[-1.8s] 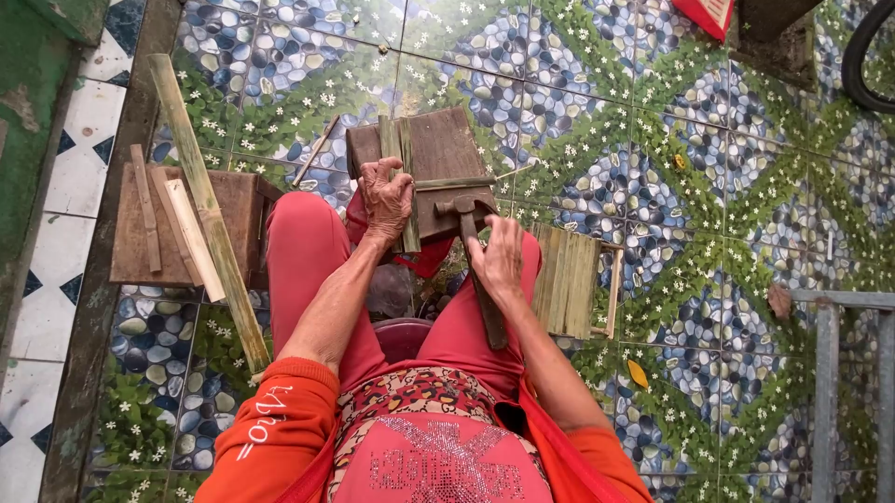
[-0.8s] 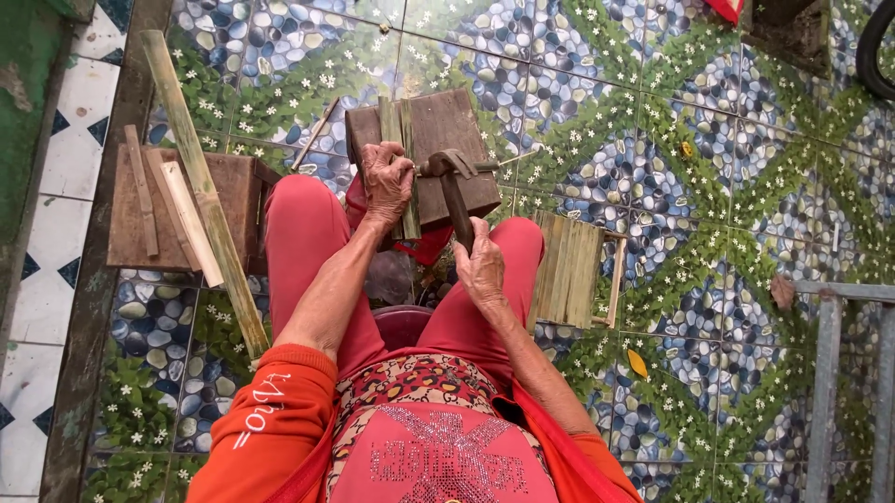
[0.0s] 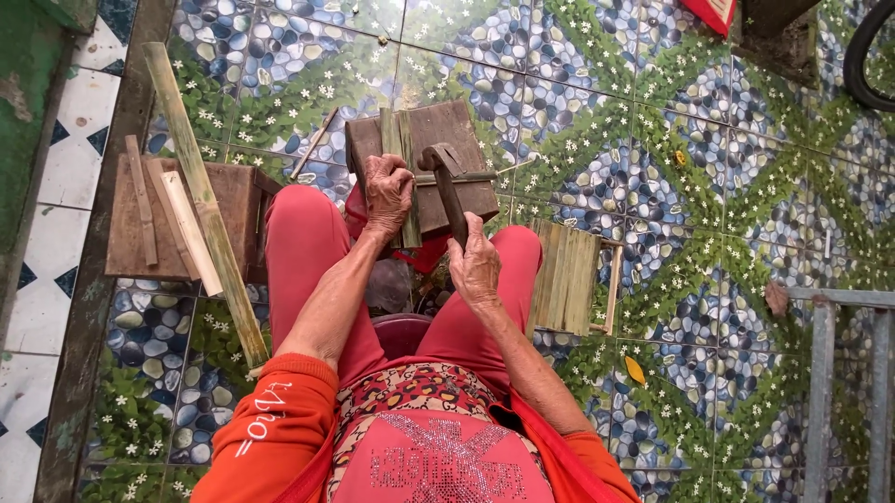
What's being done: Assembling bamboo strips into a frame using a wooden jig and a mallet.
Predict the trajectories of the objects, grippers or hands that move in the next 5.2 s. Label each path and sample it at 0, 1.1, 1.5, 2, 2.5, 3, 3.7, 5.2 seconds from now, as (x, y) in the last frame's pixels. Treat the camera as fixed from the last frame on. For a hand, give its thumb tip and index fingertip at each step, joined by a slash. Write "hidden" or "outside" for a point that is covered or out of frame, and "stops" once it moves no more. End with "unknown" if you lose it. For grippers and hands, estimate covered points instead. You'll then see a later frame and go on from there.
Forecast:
left hand: (413, 179)/(408, 183) (413, 179)/(411, 183) (413, 178)/(411, 182) (417, 186)/(408, 170) (415, 189)/(408, 169) (423, 194)/(413, 165) stops

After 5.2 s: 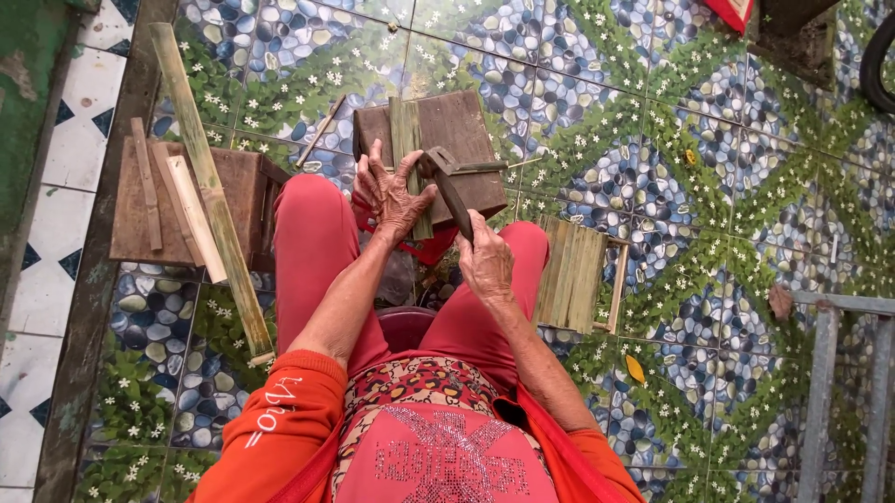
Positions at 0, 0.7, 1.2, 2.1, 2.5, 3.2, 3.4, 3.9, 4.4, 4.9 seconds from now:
claw hammer with dark handle: (456, 205) (475, 197) (483, 188) (485, 217) (489, 227) (490, 220) stops
left hand: (436, 192)/(418, 154) (434, 193)/(419, 156) (432, 192)/(418, 157) (433, 192)/(420, 156) (432, 192)/(419, 156) (424, 193)/(420, 159) (425, 191)/(419, 159) (429, 199)/(419, 157) (421, 190)/(419, 161) (421, 175)/(420, 176)
right hand: (459, 238)/(466, 213) (476, 226)/(484, 204) (477, 215)/(491, 189) (473, 224)/(473, 222) (471, 238)/(491, 241) (420, 185)/(417, 171) (418, 178)/(419, 171) (421, 164)/(417, 162) stops

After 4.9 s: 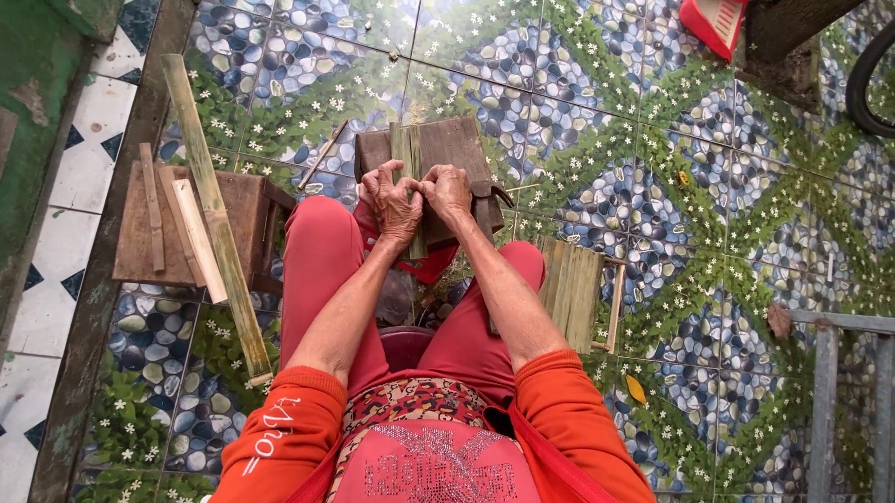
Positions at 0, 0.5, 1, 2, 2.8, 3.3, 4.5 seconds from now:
claw hammer with dark handle: (487, 238) (487, 238) (485, 247) (450, 220) (465, 234) (459, 232) (453, 218)
right hand: (419, 186)/(420, 185) (420, 184)/(421, 184) (473, 239)/(475, 247) (452, 244)/(458, 213) (454, 241)/(464, 215) (445, 238)/(451, 211) (452, 240)/(458, 210)

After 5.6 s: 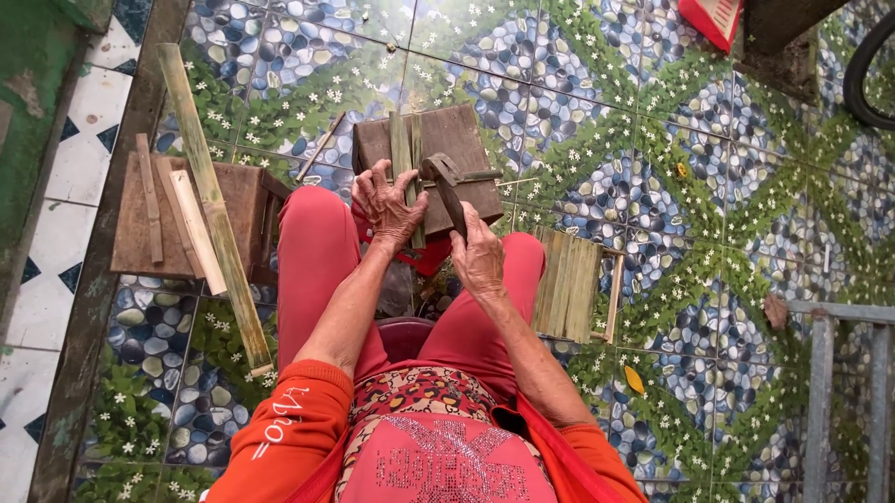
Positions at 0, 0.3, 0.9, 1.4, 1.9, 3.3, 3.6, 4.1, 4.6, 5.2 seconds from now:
left hand: (422, 197)/(413, 179) (422, 197)/(412, 178) (422, 198)/(412, 178) (419, 192)/(413, 174) (417, 192)/(396, 160) (419, 197)/(412, 158) stops
right hand: (454, 232)/(459, 202) (454, 225)/(461, 195) (463, 228)/(470, 200) (457, 220)/(459, 198) (450, 213)/(452, 194) (447, 226)/(455, 201) (446, 225)/(454, 201) (448, 229)/(454, 201) (449, 234)/(452, 205) (452, 227)/(459, 199)

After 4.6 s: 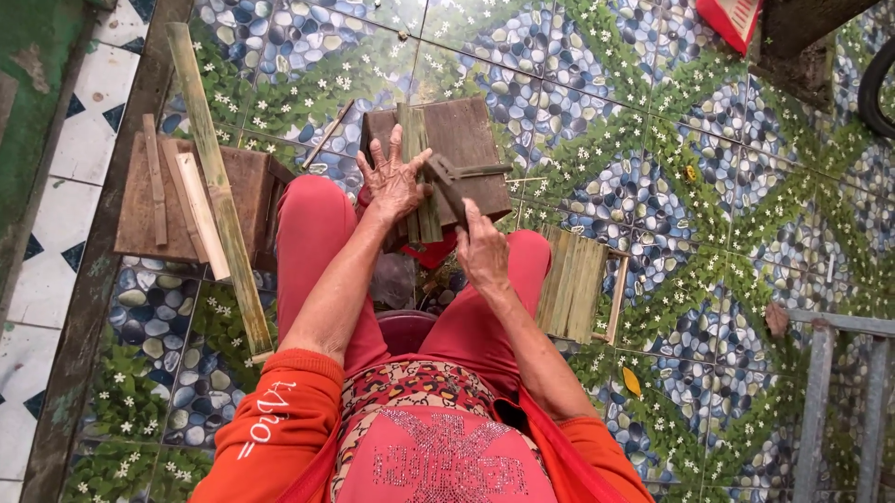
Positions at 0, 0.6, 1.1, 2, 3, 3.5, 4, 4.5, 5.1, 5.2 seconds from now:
claw hammer with dark handle: (457, 207) (465, 203) (469, 204) (465, 214) (468, 209) (468, 237) (465, 211) (477, 215) (480, 206) (473, 212)
right hand: (459, 231)/(464, 202) (463, 224)/(472, 195) (467, 221)/(474, 195) (456, 222)/(469, 200) (462, 226)/(476, 199) (457, 234)/(460, 217) (467, 228)/(470, 199) (483, 222)/(473, 195) (481, 218)/(479, 191) (476, 222)/(471, 196)

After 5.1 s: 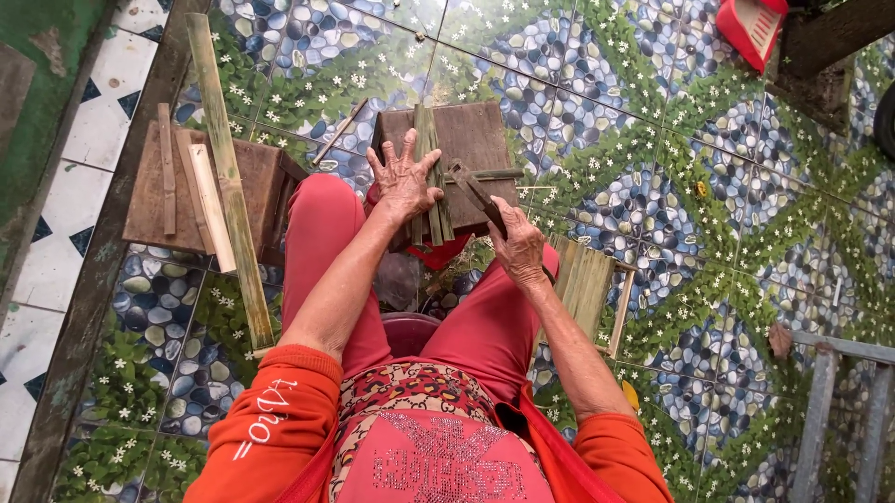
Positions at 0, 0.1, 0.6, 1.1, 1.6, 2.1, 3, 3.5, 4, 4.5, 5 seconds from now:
claw hammer with dark handle: (491, 212) (484, 218) (499, 215) (496, 213) (504, 200) (501, 204) (504, 250) stops
left hand: (439, 198)/(435, 159) (438, 197)/(435, 158) (439, 198)/(434, 158) (433, 196)/(433, 160) (431, 196)/(434, 159) (434, 198)/(437, 161) (442, 197)/(438, 158) (435, 192)/(430, 153) (428, 186)/(421, 154) (417, 182)/(416, 155) (426, 190)/(402, 179)
right hand: (490, 224)/(490, 197) (485, 228)/(482, 202) (498, 226)/(502, 209) (496, 220)/(498, 205) (500, 209)/(506, 190) (498, 210)/(504, 194) (490, 248)/(511, 244) (469, 183)/(467, 171) (438, 176)/(444, 163) (437, 187)/(441, 169) (443, 199)/(454, 190)

